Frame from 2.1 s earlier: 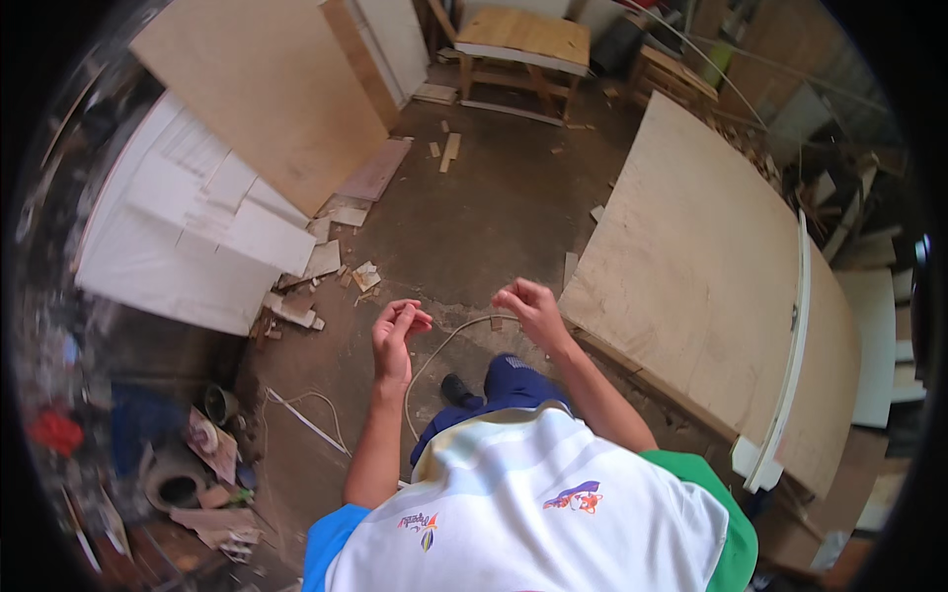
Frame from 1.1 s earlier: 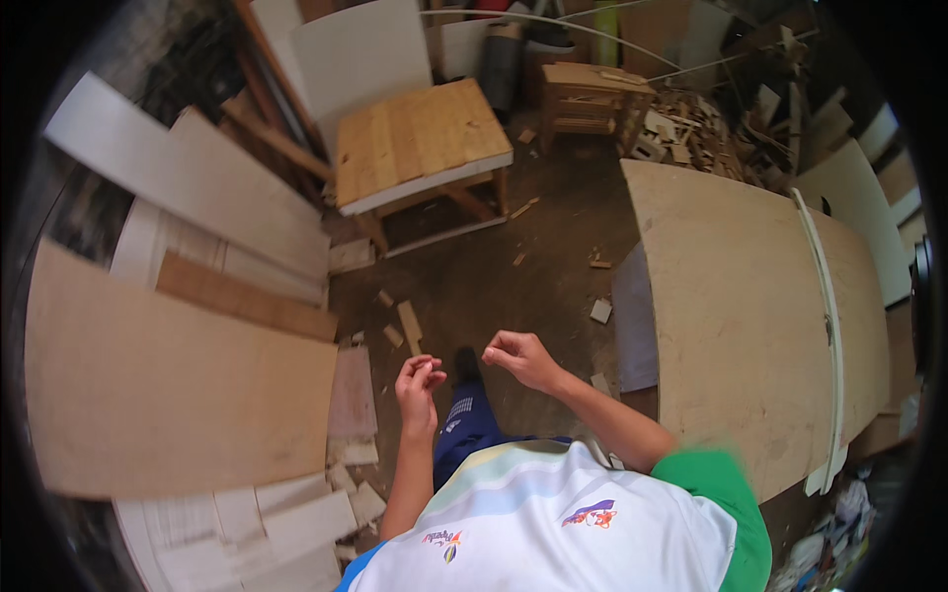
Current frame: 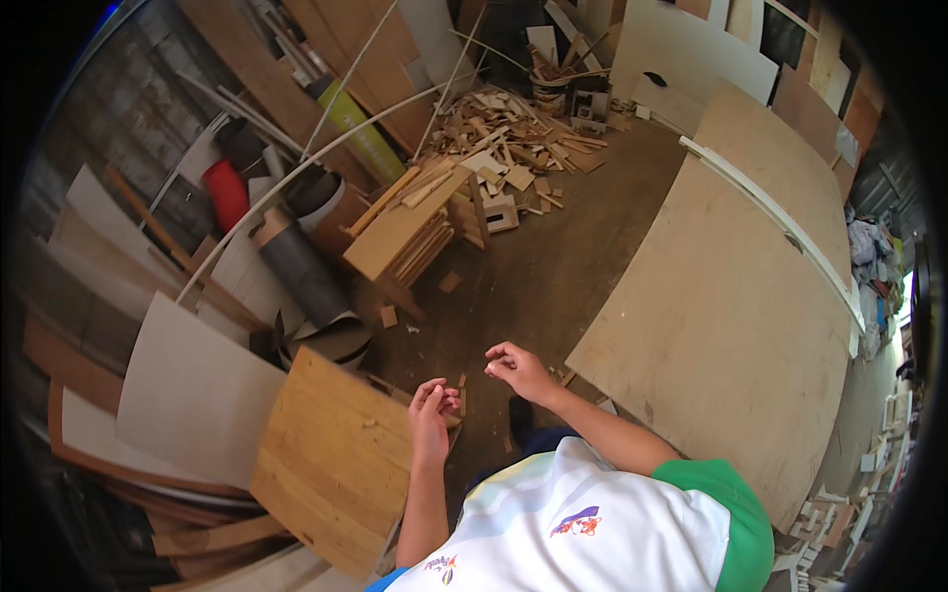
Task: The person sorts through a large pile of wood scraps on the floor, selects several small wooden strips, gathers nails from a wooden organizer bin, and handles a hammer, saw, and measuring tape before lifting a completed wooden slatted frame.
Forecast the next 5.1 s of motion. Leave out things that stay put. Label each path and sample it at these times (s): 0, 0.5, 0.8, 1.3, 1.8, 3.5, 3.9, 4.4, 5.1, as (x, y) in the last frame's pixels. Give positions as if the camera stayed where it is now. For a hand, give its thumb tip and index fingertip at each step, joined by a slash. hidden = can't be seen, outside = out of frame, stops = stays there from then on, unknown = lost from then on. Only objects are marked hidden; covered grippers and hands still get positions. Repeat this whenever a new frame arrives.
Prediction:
left hand: (438, 388)/(443, 382) (463, 188)/(472, 186) (460, 134)/(469, 135) (526, 99)/(531, 103) (591, 75)/(595, 78) (609, 73)/(610, 76) (593, 97)/(593, 100) (586, 112)/(586, 113) (581, 120)/(578, 121)
right hand: (491, 362)/(489, 355) (510, 201)/(511, 197) (524, 155)/(524, 155) (565, 120)/(563, 122) (610, 87)/(609, 90) (613, 82)/(616, 86) (601, 106)/(601, 107) (595, 137)/(597, 140) (597, 138)/(598, 142)

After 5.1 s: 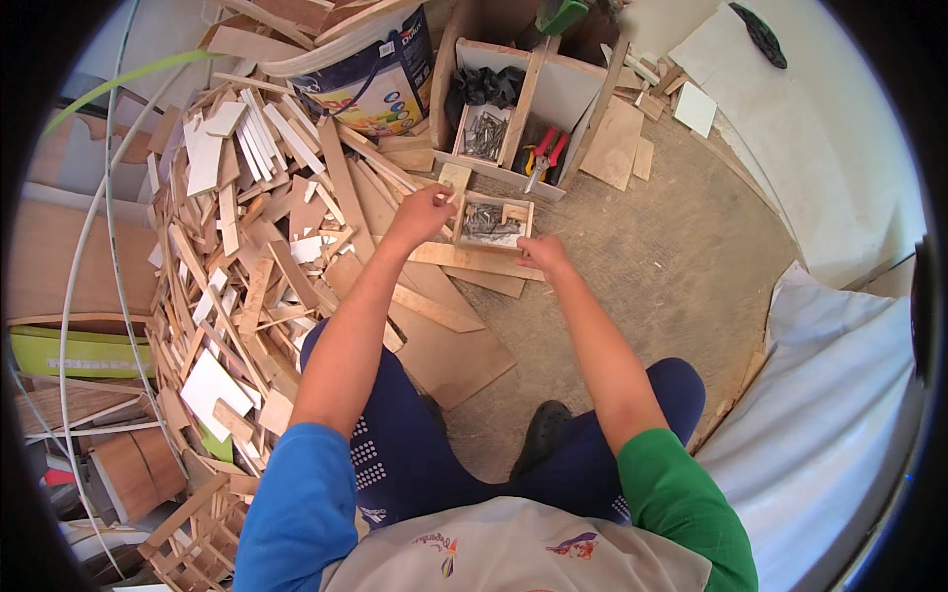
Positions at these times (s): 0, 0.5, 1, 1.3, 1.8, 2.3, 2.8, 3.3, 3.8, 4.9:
larger wooden box of nails with wood blocks: (493, 225) (528, 190) (534, 216) (518, 226) (418, 161) (395, 168) (370, 170) (375, 171) (384, 168) (417, 156)
smaller wooden box of nails: (483, 135) (483, 135) (483, 135) (483, 135) (483, 135) (484, 133) (484, 136) (484, 207) (477, 220) (530, 151)
left hand: (458, 204)/(449, 193) (497, 193)/(487, 180) (502, 227)/(497, 207) (489, 237)/(486, 217) (406, 190)/(398, 186) (383, 193)/(380, 193) (359, 193)/(360, 192) (364, 192)/(366, 192) (372, 192)/(369, 188) (392, 192)/(375, 169)
right hand: (521, 241)/(526, 243) (553, 226)/(562, 213) (544, 233)/(540, 207) (541, 229)/(535, 211) (501, 177)/(500, 163) (490, 168)/(489, 162) (496, 173)/(496, 165) (523, 251)/(517, 238) (514, 258)/(509, 247) (585, 193)/(569, 183)

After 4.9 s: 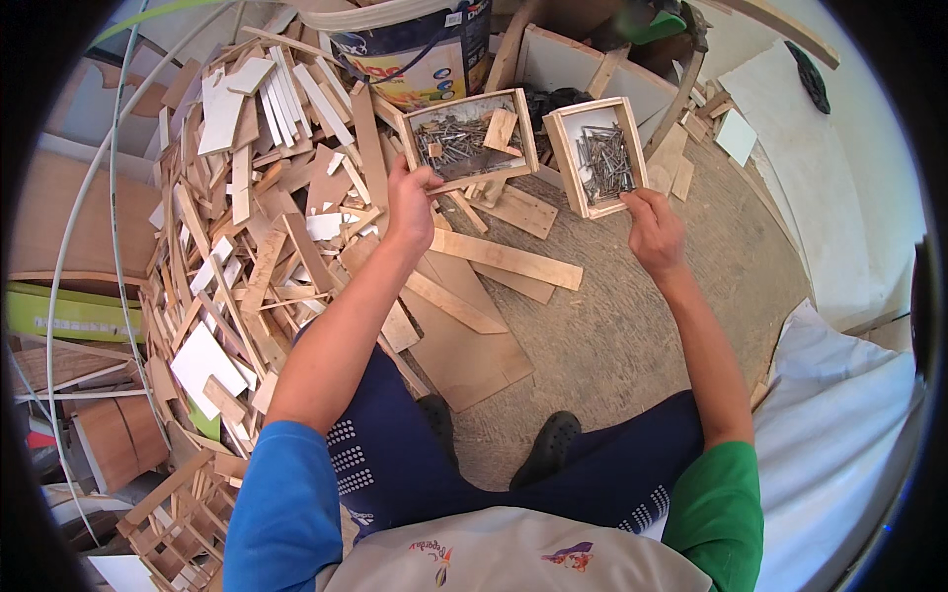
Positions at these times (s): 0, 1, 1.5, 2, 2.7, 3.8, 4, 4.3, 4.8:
larger wooden box of nails with wood blocks: (470, 141) (472, 166) (452, 157) (432, 151) (451, 159) (601, 207) (704, 305) hidden hidden
smaller wooden box of nails: (598, 157) (574, 213) (547, 228) (529, 132) (525, 145) (563, 143) stops
left hand: (435, 176)/(415, 148) (441, 188)/(435, 184) (428, 180)/(416, 172) (411, 177)/(401, 172) (426, 185)/(415, 182) (546, 207)/(538, 186) (637, 291)/(613, 243) (809, 555)/(818, 457) unknown
right hand: (641, 209)/(628, 196) (607, 254)/(598, 245) (579, 265)/(572, 254) (558, 173)/(554, 164) (542, 187)/(542, 175) (646, 206)/(614, 199) (706, 313)/(697, 282) (819, 542)/(821, 491) unknown

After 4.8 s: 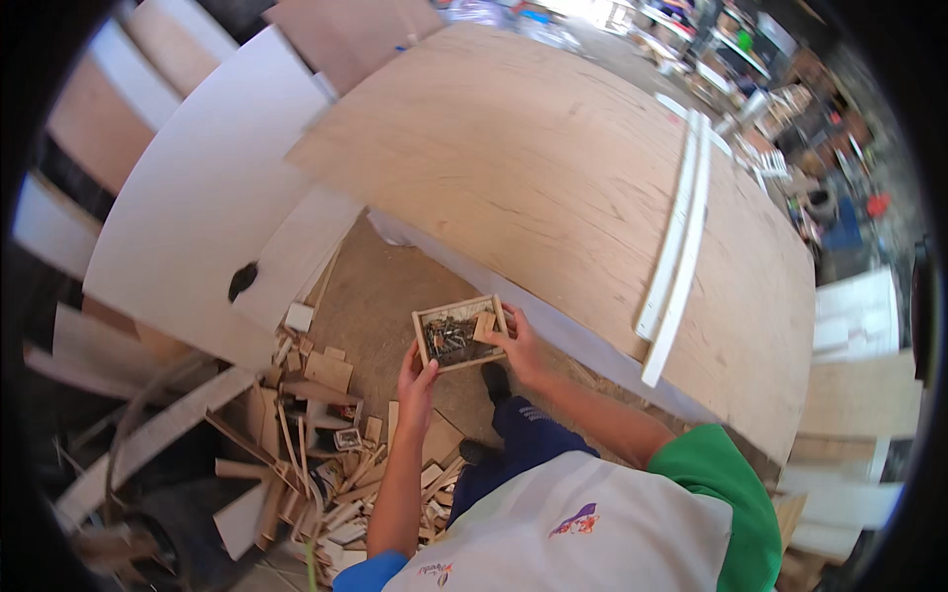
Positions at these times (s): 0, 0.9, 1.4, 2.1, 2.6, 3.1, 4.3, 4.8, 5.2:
larger wooden box of nails with wood blocks: (462, 333) (620, 266) (635, 263) (635, 259) (635, 259) hidden hidden hidden hidden
left hand: (434, 362)/(422, 341) (589, 269)/(591, 263) (601, 271)/(606, 261) (582, 293)/(582, 290) (551, 286)/(552, 283) (377, 357)/(378, 353) (363, 429)/(362, 426) stops
right hand: (488, 333)/(497, 304) (628, 292)/(637, 285) (635, 291)/(652, 284) (626, 311)/(640, 302) (561, 314)/(558, 308) (428, 306)/(424, 305) (371, 411)/(371, 411) (353, 416)/(343, 411) (350, 413)/(342, 410)

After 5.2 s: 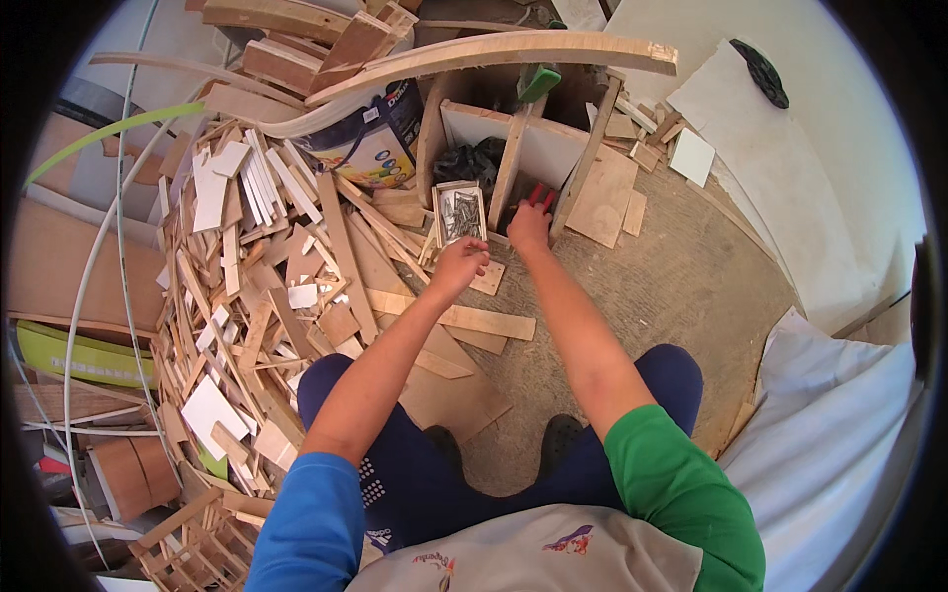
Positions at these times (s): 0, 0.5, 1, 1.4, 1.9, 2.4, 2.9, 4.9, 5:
red-handled snips: (539, 201) (517, 219) (481, 233) (477, 234) (470, 229) (458, 222) (455, 217) hidden hidden
left hand: (487, 252)/(489, 246) (493, 235)/(491, 234) (496, 244)/(498, 248) (491, 248)/(487, 253) (480, 242)/(481, 249) (478, 231)/(479, 236) (474, 226)/(476, 226) unknown
right hand: (516, 222)/(524, 205) (505, 233)/(511, 224) (513, 239)/(519, 227) (505, 226)/(520, 200) (513, 228)/(515, 206) (521, 219)/(521, 212) (527, 202)/(529, 194) unknown

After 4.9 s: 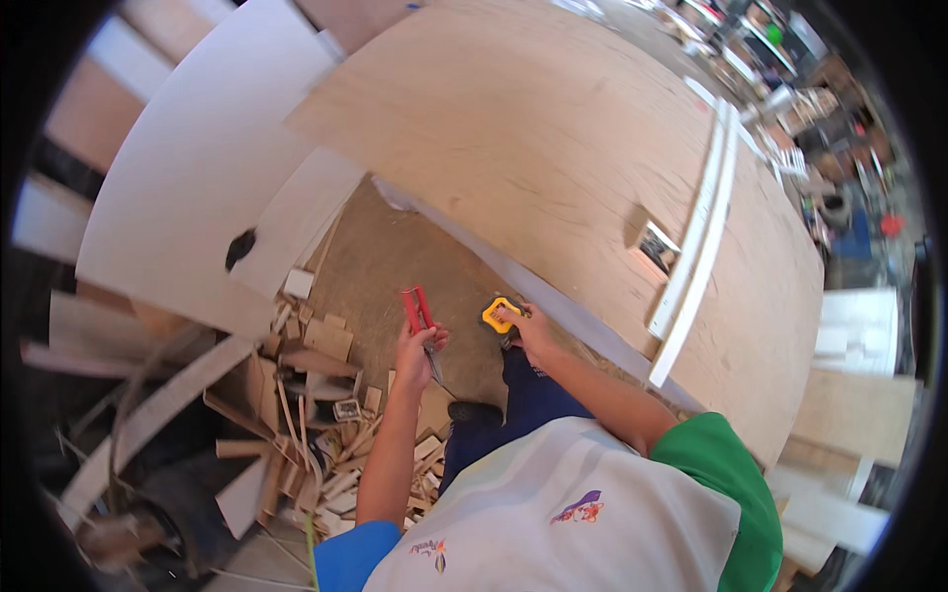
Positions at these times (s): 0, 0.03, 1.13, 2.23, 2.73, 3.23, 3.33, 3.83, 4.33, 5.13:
red-handled snips: (422, 323) (434, 316) (624, 235) (641, 238) (643, 249) (643, 249) (643, 249) hidden hidden hidden
yellow and black tape measure: (501, 315) (510, 311) (648, 251) (659, 249) (673, 245) (663, 251) (663, 251) hidden hidden hidden
left hand: (434, 326)/(425, 309) (445, 320)/(438, 304) (612, 247)/(603, 255) (630, 256)/(618, 243) (596, 251)/(591, 247) (452, 289)/(450, 287) (420, 327)/(417, 324) (392, 434)/(393, 430) (372, 412)/(373, 409) (348, 394)/(343, 394)
right hand: (501, 311)/(512, 307) (512, 309)/(524, 306) (635, 268)/(634, 261) (642, 268)/(650, 248) (640, 272)/(646, 254) (496, 278)/(490, 276) (468, 300)/(462, 300) (403, 394)/(401, 393) (382, 403)/(380, 404) (351, 391)/(344, 390)

